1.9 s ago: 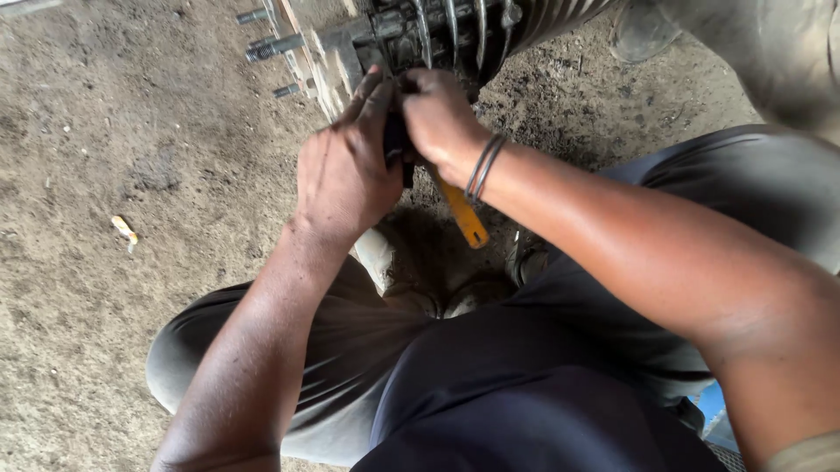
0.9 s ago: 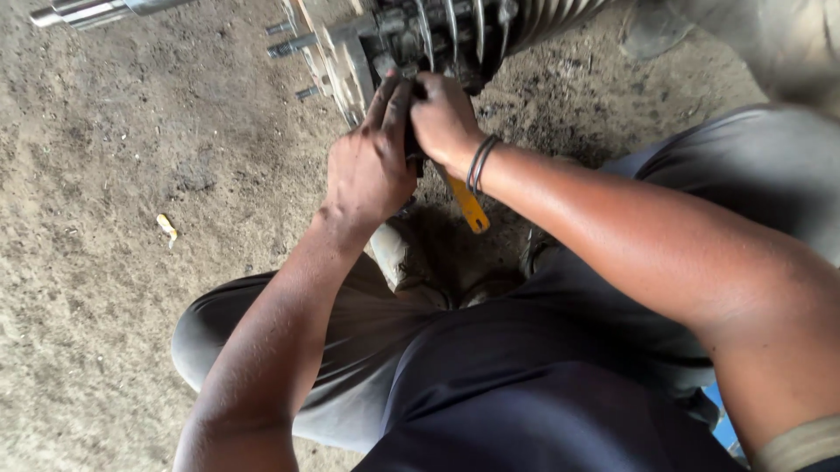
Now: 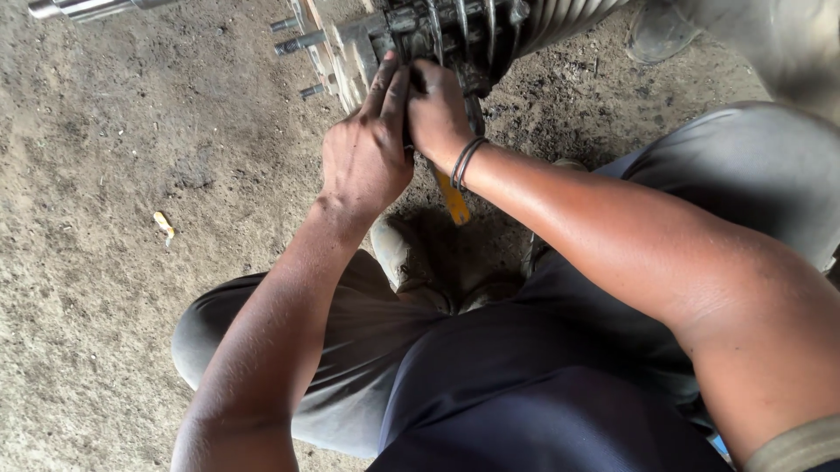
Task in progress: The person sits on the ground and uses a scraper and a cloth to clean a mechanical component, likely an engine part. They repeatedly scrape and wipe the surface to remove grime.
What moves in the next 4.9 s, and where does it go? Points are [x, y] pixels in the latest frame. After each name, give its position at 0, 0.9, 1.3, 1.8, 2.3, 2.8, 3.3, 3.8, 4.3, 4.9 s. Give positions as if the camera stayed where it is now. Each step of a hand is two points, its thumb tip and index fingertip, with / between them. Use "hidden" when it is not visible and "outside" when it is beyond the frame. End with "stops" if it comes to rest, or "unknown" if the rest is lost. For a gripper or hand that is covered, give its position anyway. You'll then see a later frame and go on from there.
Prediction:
yellow saw-blade scraper: [434, 168] [439, 155] [428, 160] [439, 164] [432, 160] [432, 152] [426, 138] [409, 154] [412, 143] [411, 153]
dark navy cloth: [406, 138] [404, 125] [403, 135] [409, 141] [402, 134] [398, 127] [340, 123] [344, 127] [272, 102] [342, 130]
left hand: [382, 131]/[396, 59] [398, 131]/[392, 57] [373, 136]/[392, 62] [381, 139]/[404, 67] [386, 133]/[391, 62] [374, 120]/[385, 44] [326, 86]/[320, 55] [349, 85]/[332, 83] [246, 55]/[239, 52] [335, 84]/[339, 91]
right hand: [404, 82]/[394, 87] [412, 88]/[399, 100] [406, 95]/[388, 88] [410, 89]/[396, 98] [404, 91]/[388, 101] [396, 65]/[386, 66] [386, 94]/[388, 106] [358, 129]/[365, 128] [374, 115]/[384, 127] [367, 126]/[376, 132]

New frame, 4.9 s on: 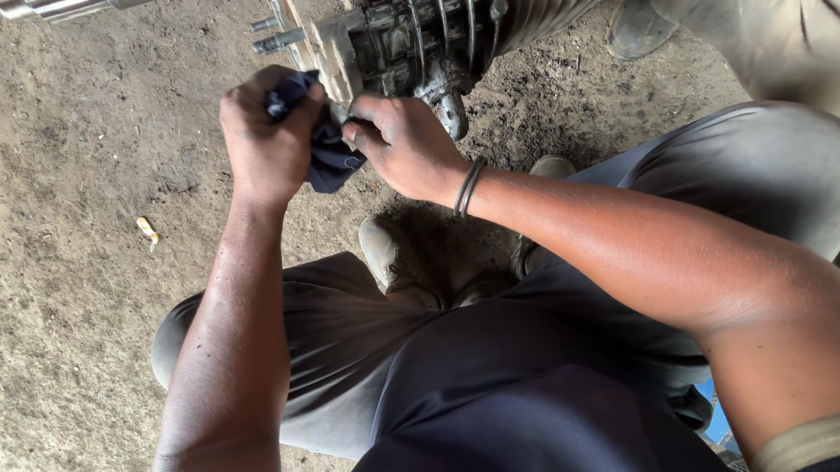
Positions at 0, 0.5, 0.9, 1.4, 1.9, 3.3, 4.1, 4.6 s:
yellow saw-blade scraper: [391, 155] [395, 157] [401, 171] [420, 173] [414, 181] [415, 167] [417, 174] [418, 173]
dark navy cloth: [319, 134] [314, 141] [323, 143] [391, 154] [387, 149] [383, 140] [390, 146] [389, 158]
left hand: [309, 86]/[314, 94] [268, 72]/[261, 69] [300, 80]/[305, 95] [379, 164]/[387, 96] [376, 153]/[381, 78] [378, 138]/[372, 54] [378, 152]/[380, 64] [380, 131]/[360, 66]
right hand: [345, 129]/[354, 134] [359, 127]/[354, 123] [346, 140]/[357, 124] [397, 115]/[382, 131] [390, 107]/[367, 119] [389, 99]/[369, 107] [390, 96]/[374, 103] [389, 95]/[383, 114]

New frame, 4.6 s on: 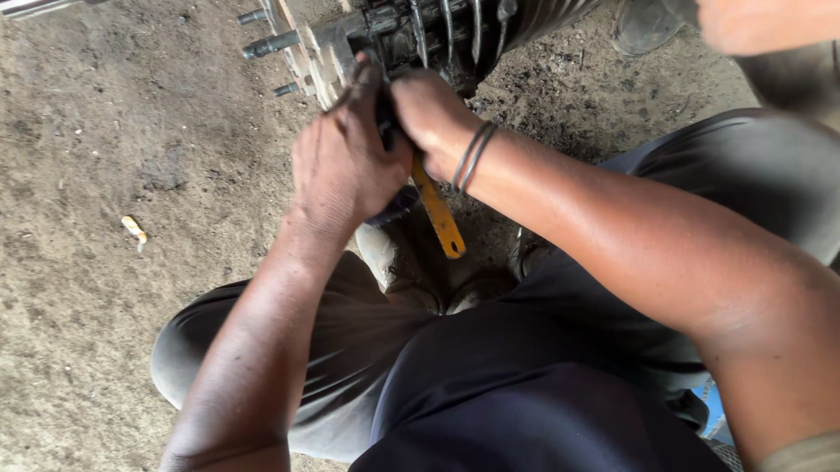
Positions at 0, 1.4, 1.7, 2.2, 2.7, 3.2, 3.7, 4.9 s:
yellow saw-blade scraper: [419, 173] [417, 148] [414, 164] [410, 165] [410, 138] [400, 179] [422, 168] [408, 165]
dark navy cloth: [388, 157] [387, 140] [394, 137] [390, 134] [380, 119] [330, 121] [302, 132] [382, 146]
left hand: [381, 129]/[361, 62] [372, 131]/[368, 56] [386, 144]/[375, 66] [384, 137]/[365, 51] [379, 111]/[354, 32] [318, 67]/[313, 89] [280, 73]/[286, 80] [352, 131]/[377, 60]
right hand: [390, 92]/[384, 112] [386, 74]/[375, 82] [385, 86]/[365, 101] [380, 77]/[358, 90] [371, 48]/[356, 57] [338, 159]/[349, 171] [378, 102]/[376, 123] [387, 92]/[368, 105]

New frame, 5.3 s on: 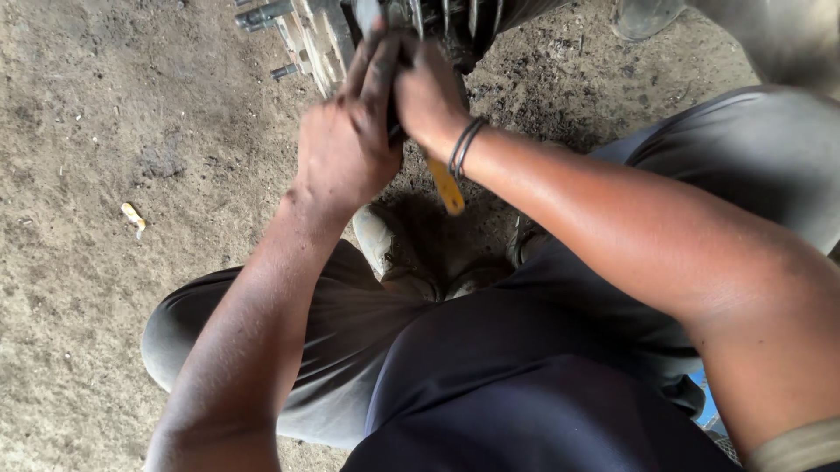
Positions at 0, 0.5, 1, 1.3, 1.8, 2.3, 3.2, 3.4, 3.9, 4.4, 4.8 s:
yellow saw-blade scraper: [423, 142] [419, 161] [422, 188] [415, 190] [415, 198] [487, 72] [483, 64] [473, 56] [500, 56] [532, 40] [501, 57]
dark navy cloth: [394, 125] [397, 147] [404, 164] [363, 150] [312, 121] [281, 103] [284, 97] [285, 97] [287, 95] stops
left hand: [366, 121]/[382, 37] [376, 145]/[382, 60] [383, 167]/[395, 87] [354, 135]/[369, 88] [289, 47]/[296, 63] [262, 48]/[246, 52] [250, 46]/[238, 47] [253, 50]/[241, 48] [253, 47]/[241, 43] [259, 50]/[244, 46] [261, 48]/[244, 46]
right hand: [396, 57]/[382, 77] [394, 89]/[372, 101] [403, 115]/[376, 124] [389, 125]/[376, 133] [360, 169]/[368, 182] [427, 56]/[439, 72] [416, 49]/[428, 71] [403, 46]/[420, 70] [418, 44]/[439, 64] [442, 30]/[462, 42] [422, 53]/[443, 65]

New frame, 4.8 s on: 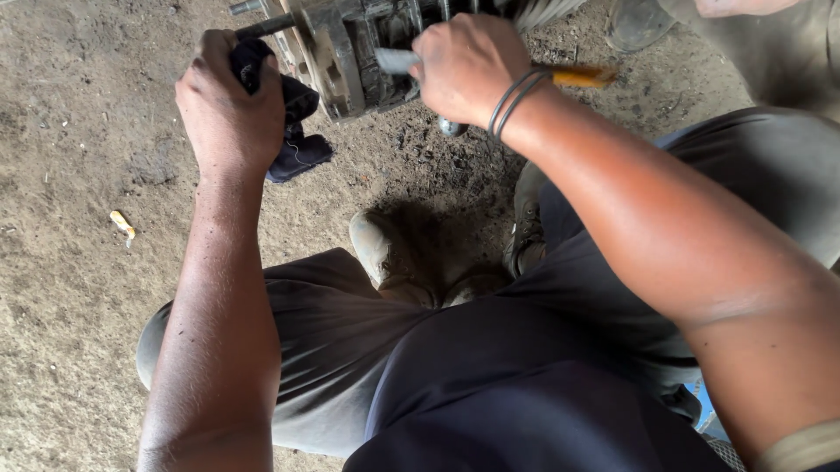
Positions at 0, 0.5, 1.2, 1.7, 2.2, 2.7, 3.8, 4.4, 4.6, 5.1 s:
yellow saw-blade scraper: [496, 69] [519, 61] [440, 89] [405, 74] [403, 140] hidden [449, 104] [488, 106] [481, 106] [492, 91]
dark navy cloth: [290, 109] [289, 109] [286, 108] [285, 114] [340, 139] [256, 105] [395, 172] [444, 170] [439, 172] [441, 158]
left hand: [259, 60]/[242, 59] [260, 62]/[243, 48] [255, 57]/[239, 56] [251, 57]/[241, 63] [327, 84]/[320, 95] [215, 40]/[215, 52] [414, 177]/[388, 167] [447, 167]/[421, 152] [439, 176]/[421, 154] [445, 159]/[426, 139]
right hand: [419, 65]/[439, 77] [429, 42]/[470, 60] [401, 58]/[422, 91] [382, 47]/[392, 74] [356, 128]/[372, 139] outside [423, 96]/[428, 100] [422, 95]/[430, 99] [414, 93]/[415, 100] [443, 81]/[441, 84]

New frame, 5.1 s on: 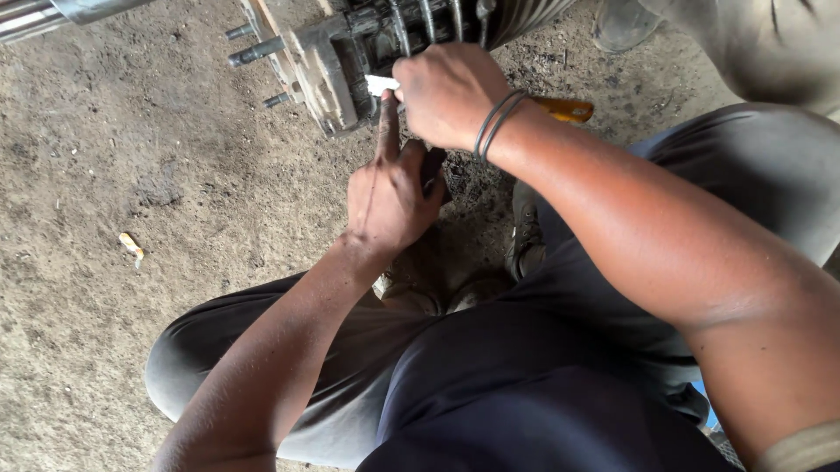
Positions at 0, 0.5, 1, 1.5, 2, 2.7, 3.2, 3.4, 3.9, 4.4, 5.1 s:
yellow saw-blade scraper: [479, 100] [489, 67] [494, 73] [490, 64] [490, 64] [491, 62] [485, 56] [495, 52] [488, 63] [503, 59] [496, 63]
left hand: [436, 167]/[417, 148] [434, 170]/[411, 145] [434, 170]/[414, 143] [434, 163]/[409, 137] [424, 153]/[407, 132] [432, 168]/[415, 141] [437, 170]/[421, 140] [442, 176]/[423, 140] [442, 175]/[420, 143] [438, 176]/[423, 142] [436, 183]/[420, 142]
right hand: [431, 92]/[430, 95] [415, 77]/[431, 89] [413, 81]/[432, 95] [405, 72]/[416, 81] [405, 78]/[426, 91] [404, 74]/[417, 82] [399, 71]/[411, 78] [402, 71]/[415, 76] [395, 71]/[408, 81] [411, 77]/[427, 86] [398, 71]/[416, 82]

